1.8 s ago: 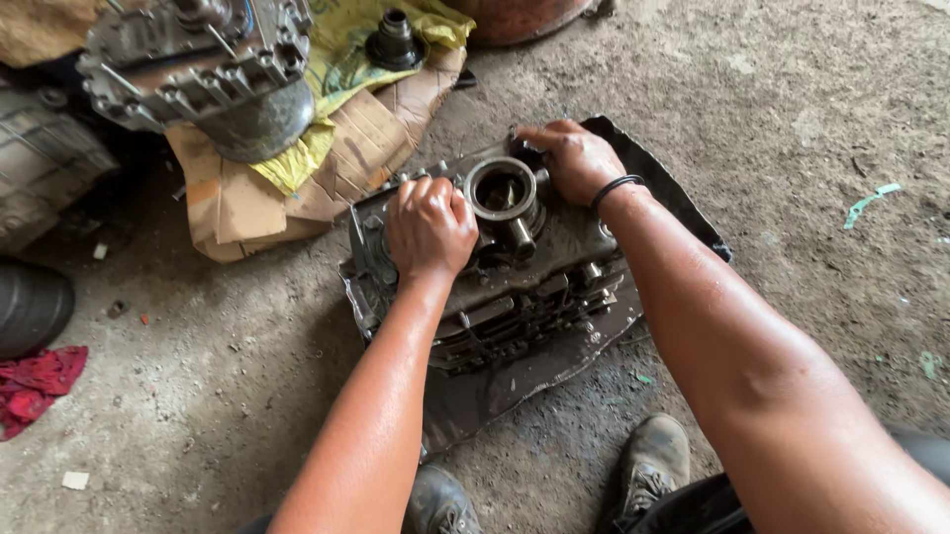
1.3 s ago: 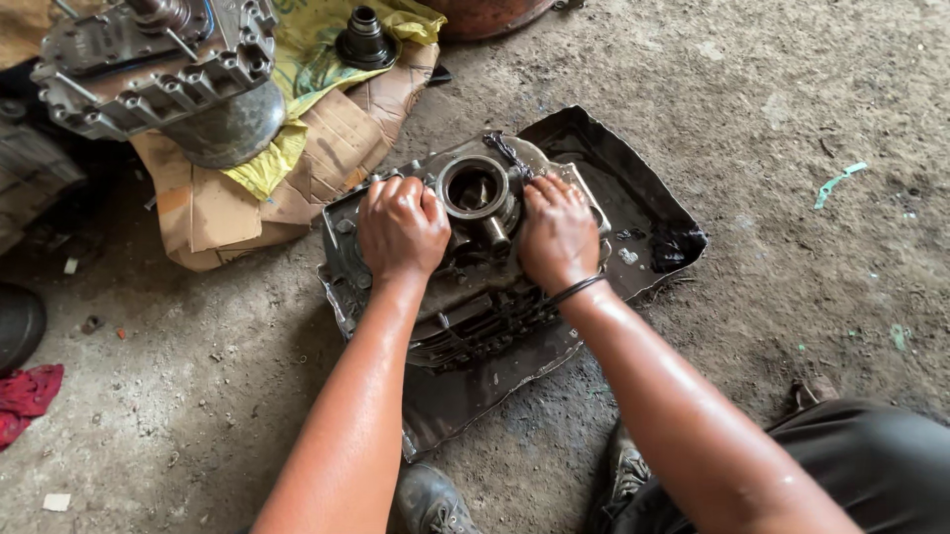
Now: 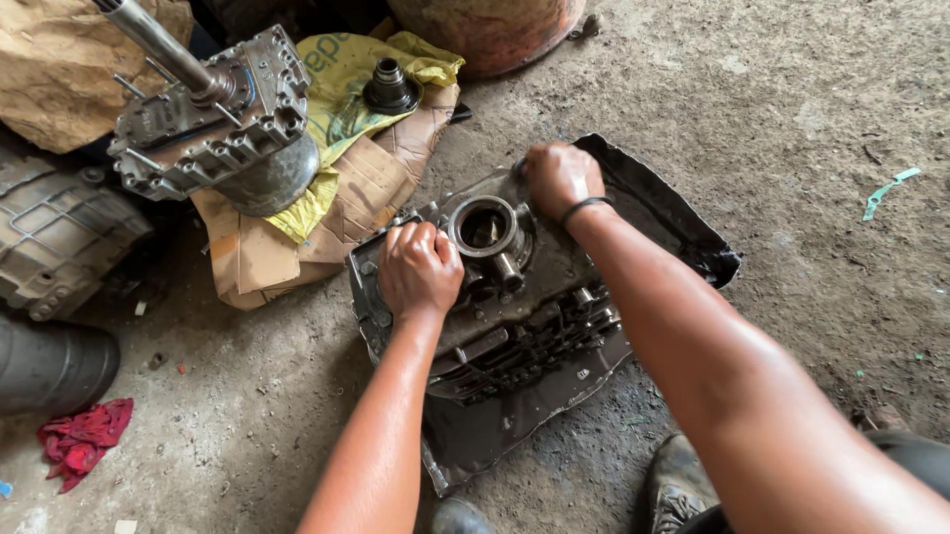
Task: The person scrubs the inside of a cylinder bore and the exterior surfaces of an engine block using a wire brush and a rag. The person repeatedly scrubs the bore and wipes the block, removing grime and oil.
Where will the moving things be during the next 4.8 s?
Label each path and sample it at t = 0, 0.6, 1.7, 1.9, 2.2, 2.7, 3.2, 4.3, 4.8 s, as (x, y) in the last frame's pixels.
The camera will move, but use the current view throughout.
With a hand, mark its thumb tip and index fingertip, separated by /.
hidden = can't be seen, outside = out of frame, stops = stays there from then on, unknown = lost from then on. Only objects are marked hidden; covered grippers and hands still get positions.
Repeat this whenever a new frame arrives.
dark oily rag: (521, 172) (563, 207) (563, 188) (470, 219) (468, 241) (547, 252) hidden (481, 307) (494, 303)
thin metal scraper blade: hidden hidden hidden hidden hidden hidden (430, 262) (400, 257) (387, 256)
left hand: (436, 233)/(437, 251) (441, 229)/(443, 244) (438, 228)/(441, 244) (437, 228)/(439, 243) (439, 228)/(439, 241) (433, 227)/(438, 245) (427, 279)/(423, 281) (415, 272)/(432, 278) (400, 274)/(419, 279)
right hand: (533, 170)/(534, 166) (562, 216)/(575, 198) (556, 198)/(571, 187) (484, 212)/(489, 205) (491, 255)/(485, 247) (546, 279)/(546, 263) (461, 363)/(445, 337) (491, 322)/(482, 304) (451, 351)/(438, 343)

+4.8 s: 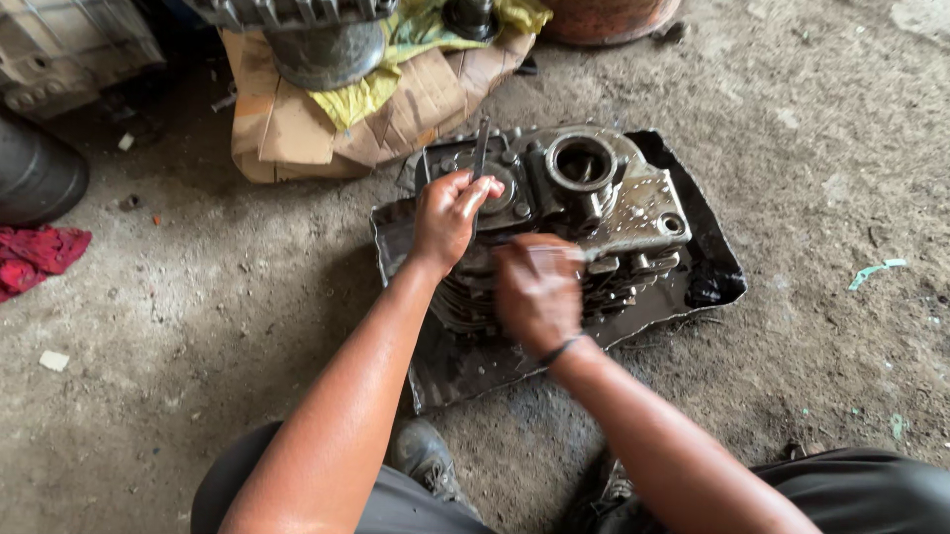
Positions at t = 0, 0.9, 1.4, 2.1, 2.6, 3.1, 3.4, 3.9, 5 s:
dark oily rag: (567, 237) (586, 240) (566, 255) (526, 257) (597, 243) (569, 267) (568, 272) (475, 138) (488, 153)
thin metal scraper blade: (479, 160) (480, 163) (482, 166) (488, 162) (535, 206) (582, 249) (624, 244) (562, 281) (554, 289)
left hand: (485, 182)/(497, 194) (486, 178)/(499, 193) (487, 180)/(499, 193) (496, 181)/(502, 196) (565, 226)/(571, 245) (576, 276)/(578, 281) (562, 281)/(555, 289) (497, 171)/(494, 174) (500, 190)/(492, 185)
right hand: (508, 268)/(500, 257) (577, 269)/(571, 257) (558, 281)/(560, 267) (520, 280)/(523, 276) (614, 224)/(622, 232) (600, 229)/(598, 230) (644, 225)/(644, 229) (557, 278)/(561, 288) (553, 269)/(551, 273)

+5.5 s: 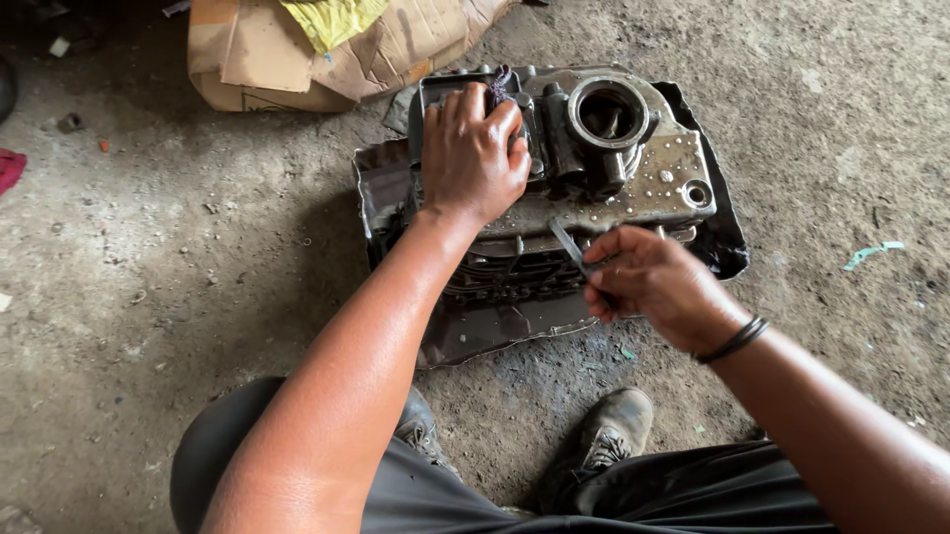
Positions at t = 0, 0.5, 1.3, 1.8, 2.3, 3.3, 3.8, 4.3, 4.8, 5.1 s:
dark oily rag: (500, 89) (512, 100) (511, 115) stops
thin metal scraper blade: (577, 258) (556, 258) (586, 238) (581, 243) (570, 244) (583, 259) (556, 265) (551, 258) (578, 252) (580, 251)
left hand: (514, 142)/(503, 133) (528, 182)/(515, 124) (521, 223)/(521, 126) (516, 210)/(529, 134) (511, 201)/(529, 135) stops
right hand: (599, 268)/(587, 262) (563, 273)/(573, 286) (604, 245)/(609, 249) (601, 246)/(624, 270) (583, 243)/(602, 263) (580, 274)/(586, 295) (555, 274)/(563, 283) (553, 272)/(563, 286) (571, 271)/(584, 284) (560, 275)/(571, 289)

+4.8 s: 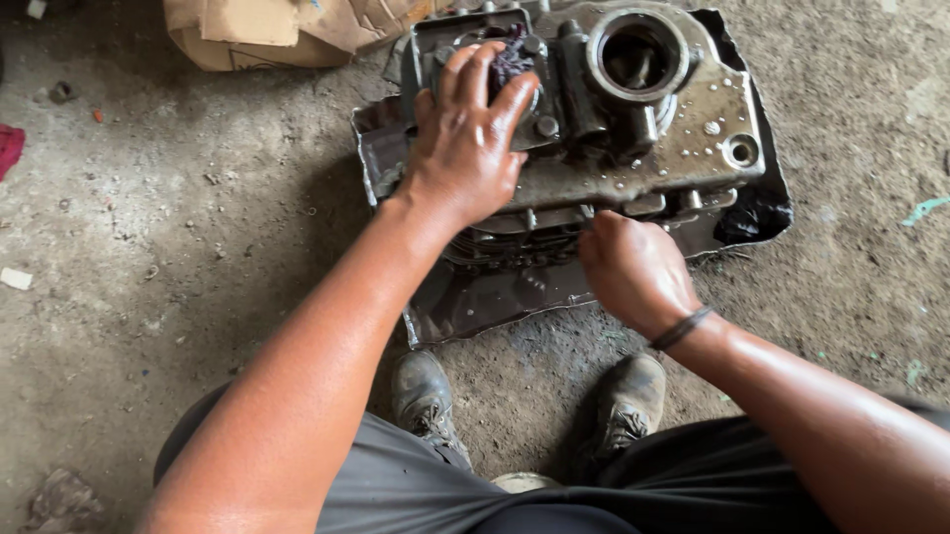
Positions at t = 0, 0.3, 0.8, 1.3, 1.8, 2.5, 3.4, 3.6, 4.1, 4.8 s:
thin metal scraper blade: (586, 215) (589, 214) (593, 212) hidden hidden (539, 213) hidden hidden hidden hidden
right hand: (579, 236)/(593, 250) (566, 240)/(578, 255) (587, 230)/(599, 242) (561, 236)/(570, 251) (561, 231)/(571, 244) (557, 238)/(568, 246) (578, 227)/(584, 238) (569, 233)/(572, 245) (573, 233)/(580, 240) (561, 241)/(569, 244)

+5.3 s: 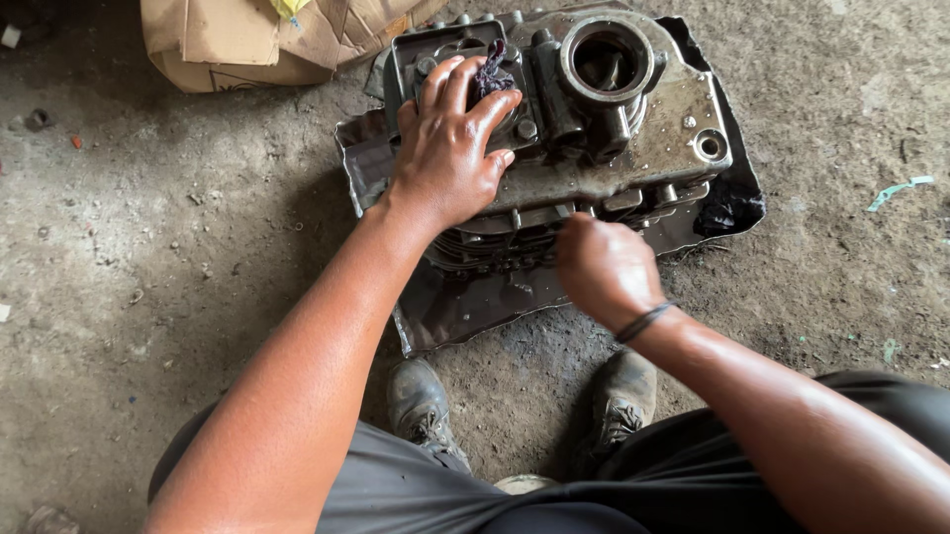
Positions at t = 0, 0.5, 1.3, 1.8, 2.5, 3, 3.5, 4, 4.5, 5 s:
dark oily rag: (491, 74) (494, 76) (494, 73) (493, 75) (494, 72) (495, 73) (493, 70) (499, 72) (474, 69) (459, 74)
thin metal scraper blade: (566, 214) (574, 214) (520, 223) (569, 213) (576, 210) (527, 219) (569, 208) (567, 209) (551, 203) (522, 201)
left hand: (505, 158)/(509, 98) (501, 158)/(507, 99) (508, 154)/(514, 96) (505, 155)/(511, 97) (504, 153)/(509, 97) (505, 153)/(511, 96) (507, 153)/(513, 95) (508, 153)/(513, 97) (490, 148)/(497, 89) (477, 144)/(484, 87)
right hand: (560, 233)/(565, 251) (563, 230)/(570, 247) (539, 236)/(544, 251) (553, 235)/(550, 251) (557, 236)/(556, 245) (548, 237)/(552, 250) (562, 226)/(562, 243) (555, 230)/(557, 245) (546, 228)/(548, 240) (526, 223)/(529, 235)

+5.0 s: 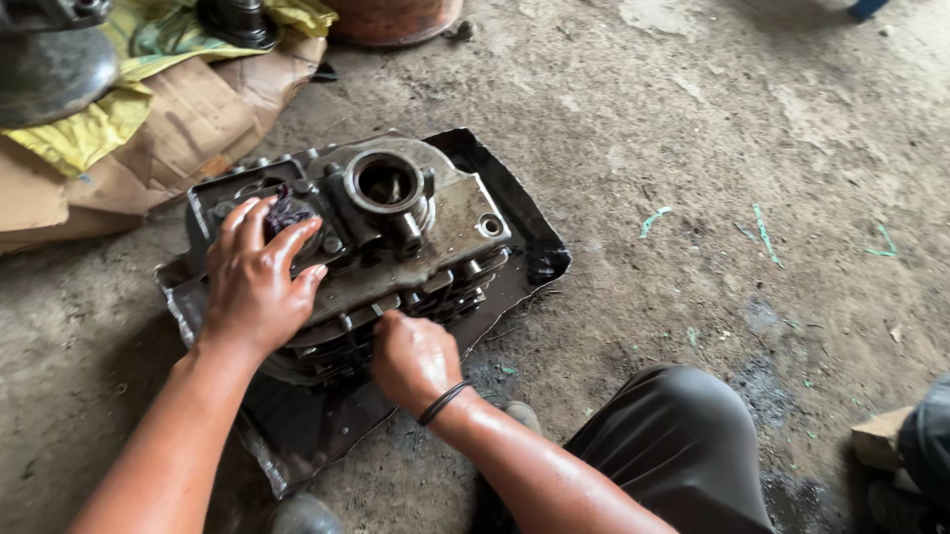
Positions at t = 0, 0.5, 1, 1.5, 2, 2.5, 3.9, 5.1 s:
dark oily rag: (287, 217) (279, 210) (288, 215) (281, 222) (315, 219) (322, 222) (324, 218) (325, 210)
thin metal scraper blade: (378, 310) (385, 300) (380, 308) (375, 317) (369, 325) (425, 308) (430, 301) hidden
left hand: (320, 271)/(314, 223) (315, 268)/(308, 219) (322, 269)/(315, 221) (319, 274)/(310, 224) (344, 275)/(337, 228) (347, 273)/(342, 227) stops
right hand: (387, 329)/(393, 339) (382, 339)/(387, 337) (371, 347)/(376, 343) (387, 345)/(391, 341) (392, 336)/(396, 344) (413, 323)/(420, 333) (416, 320)/(425, 336) (413, 333)/(422, 343)

